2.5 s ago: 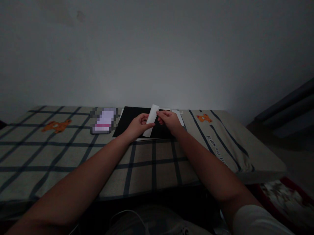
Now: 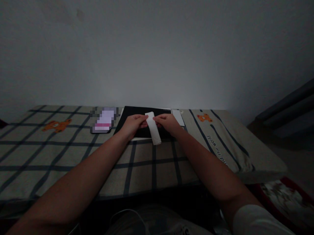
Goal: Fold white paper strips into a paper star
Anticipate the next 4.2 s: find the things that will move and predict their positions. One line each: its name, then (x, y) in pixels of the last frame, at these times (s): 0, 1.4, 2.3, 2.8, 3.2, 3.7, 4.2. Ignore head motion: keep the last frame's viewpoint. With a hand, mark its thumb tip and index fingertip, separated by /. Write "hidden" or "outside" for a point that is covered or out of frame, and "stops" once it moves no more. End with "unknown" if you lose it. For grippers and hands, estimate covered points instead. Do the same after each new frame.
folded white paper: (153, 128) (154, 126) (153, 121) (153, 120) (152, 119) (151, 117) (151, 115)

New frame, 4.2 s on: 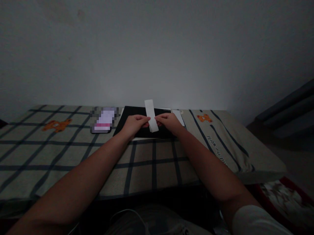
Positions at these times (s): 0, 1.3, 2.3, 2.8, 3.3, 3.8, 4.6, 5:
folded white paper: (151, 116) (149, 113) (150, 110) (149, 109) (151, 107) (152, 107) (152, 114) (151, 116)

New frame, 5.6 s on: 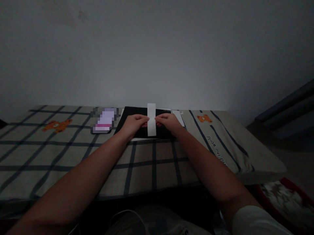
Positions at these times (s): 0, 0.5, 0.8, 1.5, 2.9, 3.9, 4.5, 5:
folded white paper: (152, 119) (152, 122) (152, 123) (152, 126) (151, 121) (151, 119) (152, 115) (153, 113)
left hand: (150, 119)/(148, 119) (151, 119)/(149, 119) (150, 118)/(148, 118) (149, 116)/(148, 117) (150, 118)/(148, 118) (151, 120)/(149, 118) (147, 113)/(146, 116) (147, 114)/(148, 115)
right hand: (155, 119)/(155, 120) (155, 119)/(154, 120) (155, 121)/(154, 122) (154, 121)/(153, 123) (158, 113)/(155, 114) (154, 120)/(156, 122) (158, 114)/(158, 116) (158, 114)/(157, 115)

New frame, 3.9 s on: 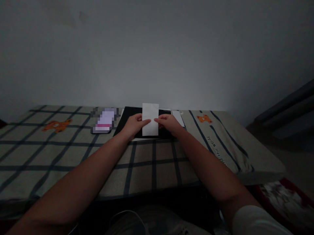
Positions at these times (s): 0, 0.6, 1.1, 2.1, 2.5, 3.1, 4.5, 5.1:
folded white paper: (151, 119) (152, 115) (153, 113) (151, 111) (151, 112) (151, 119) (151, 121) (152, 122)
left hand: (151, 120)/(149, 118) (147, 114)/(146, 116) (147, 114)/(147, 116) (148, 115)/(145, 112) (148, 118)/(144, 109) (148, 115)/(147, 113) (148, 116)/(147, 116) (148, 116)/(147, 116)
right hand: (154, 120)/(156, 122) (158, 114)/(158, 117) (158, 114)/(157, 115) (157, 114)/(157, 117) (157, 116)/(159, 113) (157, 118)/(156, 117) (156, 117)/(156, 120) (156, 117)/(157, 120)

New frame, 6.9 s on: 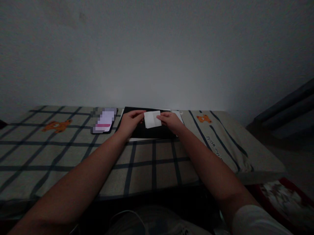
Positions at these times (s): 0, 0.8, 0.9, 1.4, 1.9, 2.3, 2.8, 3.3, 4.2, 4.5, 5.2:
folded white paper: (153, 119) (153, 118) (153, 118) (152, 120) (151, 126) (151, 128) (151, 128) (151, 129) (148, 121) (151, 123) (151, 122)
left hand: (146, 114)/(146, 112) (149, 116)/(149, 116) (149, 117)/(148, 118) (149, 118)/(147, 119) (150, 119)/(149, 120) (151, 120)/(150, 121) (151, 121)/(150, 122) (151, 120)/(150, 122) (145, 115)/(144, 116) (147, 117)/(147, 118) (145, 114)/(145, 115)
right hand: (157, 117)/(156, 118) (157, 116)/(158, 117) (157, 116)/(158, 117) (156, 118)/(158, 119) (155, 123)/(156, 123) (154, 124)/(155, 124) (155, 120)/(153, 120) (154, 121)/(152, 119) (153, 121)/(153, 122) (155, 119)/(155, 121) (157, 116)/(157, 118)

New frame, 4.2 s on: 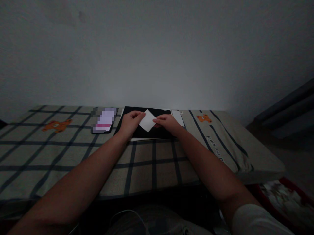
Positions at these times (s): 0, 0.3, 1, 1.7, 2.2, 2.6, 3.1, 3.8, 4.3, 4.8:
folded white paper: (148, 121) (151, 123) (151, 121) (151, 123) (150, 123) (151, 128) (152, 128) (152, 119) (153, 126) (151, 123)
left hand: (145, 114)/(144, 115) (147, 117)/(147, 118) (145, 113)/(145, 115) (147, 116)/(146, 117) (148, 117)/(148, 117) (150, 120)/(149, 121) (151, 121)/(151, 122) (147, 118)/(145, 118) (151, 120)/(151, 119) (149, 119)/(147, 119)
right hand: (153, 121)/(153, 122) (156, 119)/(155, 120) (157, 116)/(157, 117) (158, 117)/(156, 118) (157, 117)/(155, 118) (156, 119)/(154, 120) (155, 120)/(153, 121) (157, 116)/(158, 115) (156, 119)/(155, 118) (155, 119)/(154, 118)

